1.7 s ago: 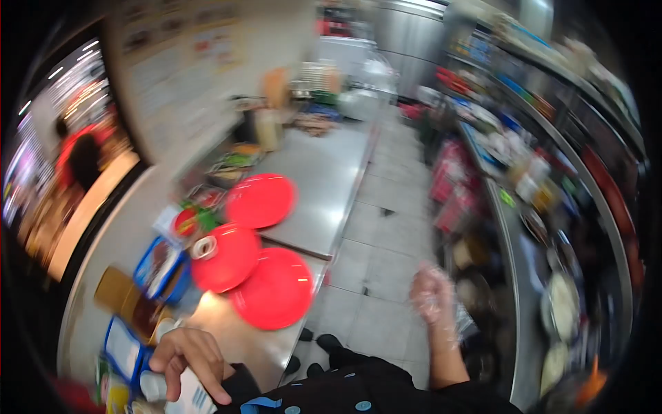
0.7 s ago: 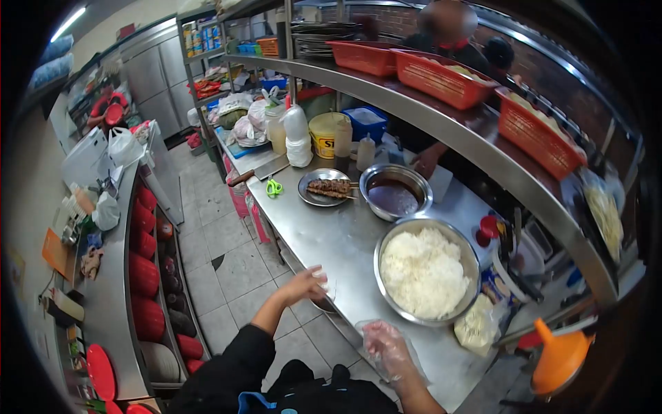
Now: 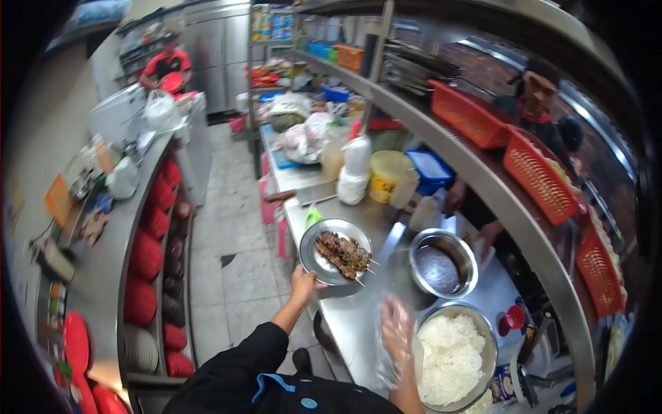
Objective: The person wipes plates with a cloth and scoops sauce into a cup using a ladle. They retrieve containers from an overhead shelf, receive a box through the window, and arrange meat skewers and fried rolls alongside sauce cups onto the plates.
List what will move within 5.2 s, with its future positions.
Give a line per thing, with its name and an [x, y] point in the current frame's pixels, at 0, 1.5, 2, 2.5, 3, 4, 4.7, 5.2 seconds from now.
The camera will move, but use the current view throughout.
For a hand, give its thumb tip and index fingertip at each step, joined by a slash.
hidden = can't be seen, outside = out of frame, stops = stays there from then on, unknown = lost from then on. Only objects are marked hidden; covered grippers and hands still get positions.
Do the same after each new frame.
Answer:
pair of grilled meat skewers: [345, 249] [94, 409] [112, 405] stops
right hand: [376, 310]/[386, 298] outside [121, 405]/[127, 410] [112, 407]/[120, 411] [117, 406]/[121, 406] outside stops

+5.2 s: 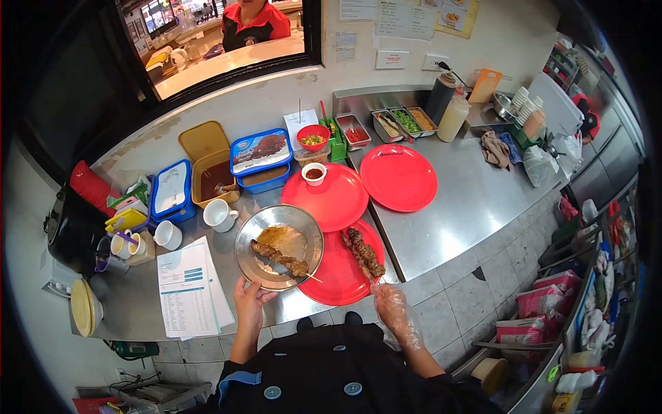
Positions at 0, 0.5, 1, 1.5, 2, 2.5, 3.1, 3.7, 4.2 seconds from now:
round metal plate: [279, 247] [310, 249] [424, 264] [469, 203] stops
left hand: [256, 276]/[257, 269] [280, 275]/[280, 266] [400, 264]/[398, 257] [347, 293]/[347, 286] [222, 390]/[219, 376] [106, 382]/[105, 367] unknown
right hand: [373, 286]/[376, 292] [379, 275]/[379, 275] [452, 285]/[449, 287] [469, 243]/[465, 243] [214, 311]/[215, 295] [81, 294]/[82, 288] [22, 249]/[21, 246] unknown

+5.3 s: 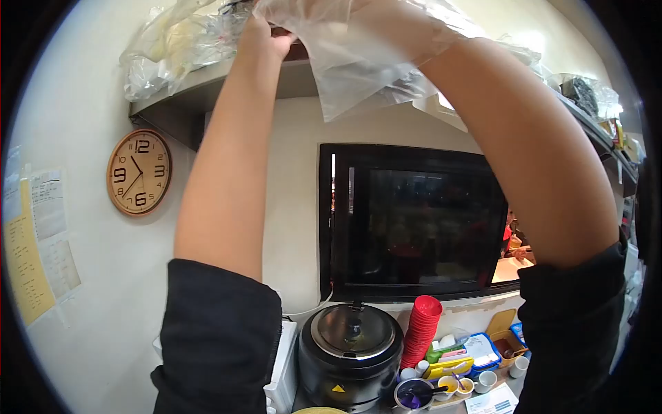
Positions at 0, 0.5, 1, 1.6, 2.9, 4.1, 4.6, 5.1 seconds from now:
clear printed bag of takeout boxes: [310, 21] [467, 25] [589, 87] outside outside stops

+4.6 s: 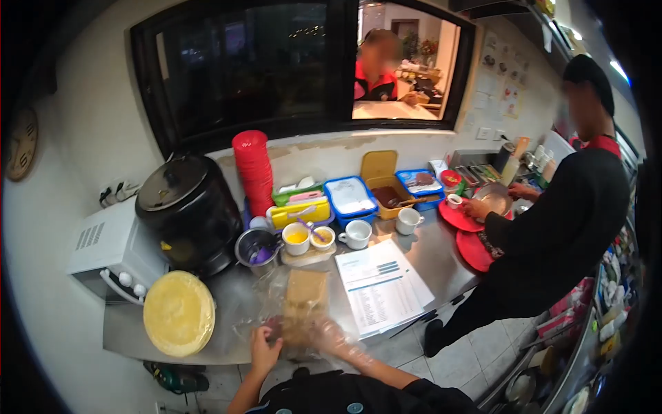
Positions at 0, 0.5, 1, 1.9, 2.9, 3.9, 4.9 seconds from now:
clear printed bag of takeout boxes: [302, 310] [301, 312] [309, 307] [324, 304] [335, 302] [344, 307] [426, 306]
left hand: [277, 335]/[270, 328] [286, 339]/[277, 335] [295, 333]/[290, 325] [302, 330]/[301, 323] [322, 327]/[324, 328] [342, 331]/[340, 329] [427, 357]/[424, 352]
right hand: [309, 324]/[310, 321] [318, 318]/[320, 316] [320, 335]/[333, 312] [570, 378]/[585, 379] [325, 338]/[335, 313] [345, 333]/[356, 312] [422, 332]/[445, 310]

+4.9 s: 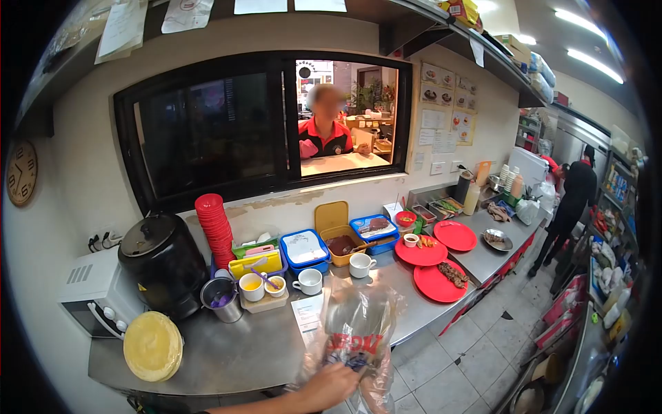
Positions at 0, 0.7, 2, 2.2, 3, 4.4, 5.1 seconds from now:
clear printed bag of takeout boxes: [354, 336] [465, 304] [434, 219] [437, 234] [412, 280] [384, 283] [391, 302]
brown paper takeout box: hidden hidden [423, 228] [434, 242] [415, 281] [302, 235] [375, 156]
left hand: [355, 383]/[353, 378] [424, 342]/[439, 330] [438, 247]/[425, 229] [434, 278]/[426, 261] [388, 251]/[380, 203] [294, 266]/[279, 247] [363, 154]/[361, 149]
right hand: [361, 362]/[384, 340] [466, 331]/[489, 319] [438, 258]/[451, 236] [439, 267]/[447, 246] [408, 244]/[420, 210] [399, 302]/[395, 296] [409, 309]/[419, 301]

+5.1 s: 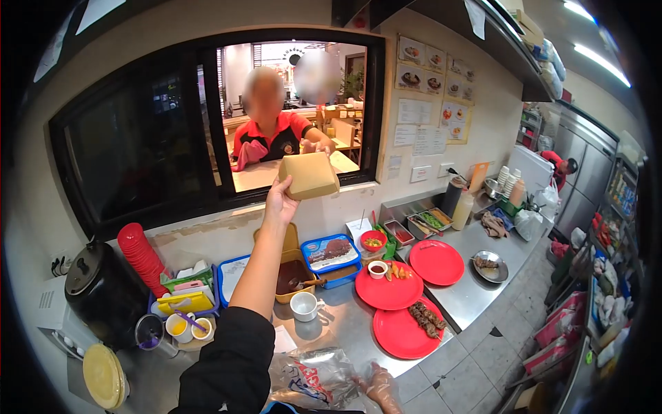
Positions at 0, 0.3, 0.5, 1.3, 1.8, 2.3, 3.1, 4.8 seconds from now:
clear printed bag of takeout boxes: [319, 380] [314, 374] [307, 378] outside hidden hidden hidden hidden
left hand: [289, 173]/[289, 164] [293, 166]/[297, 157] [296, 162]/[301, 156] [220, 373]/[226, 327] outside/[106, 362] unknown
right hand: [352, 377]/[369, 365] [347, 377]/[351, 373] [344, 378]/[349, 378] [408, 396]/[411, 387] outside unknown

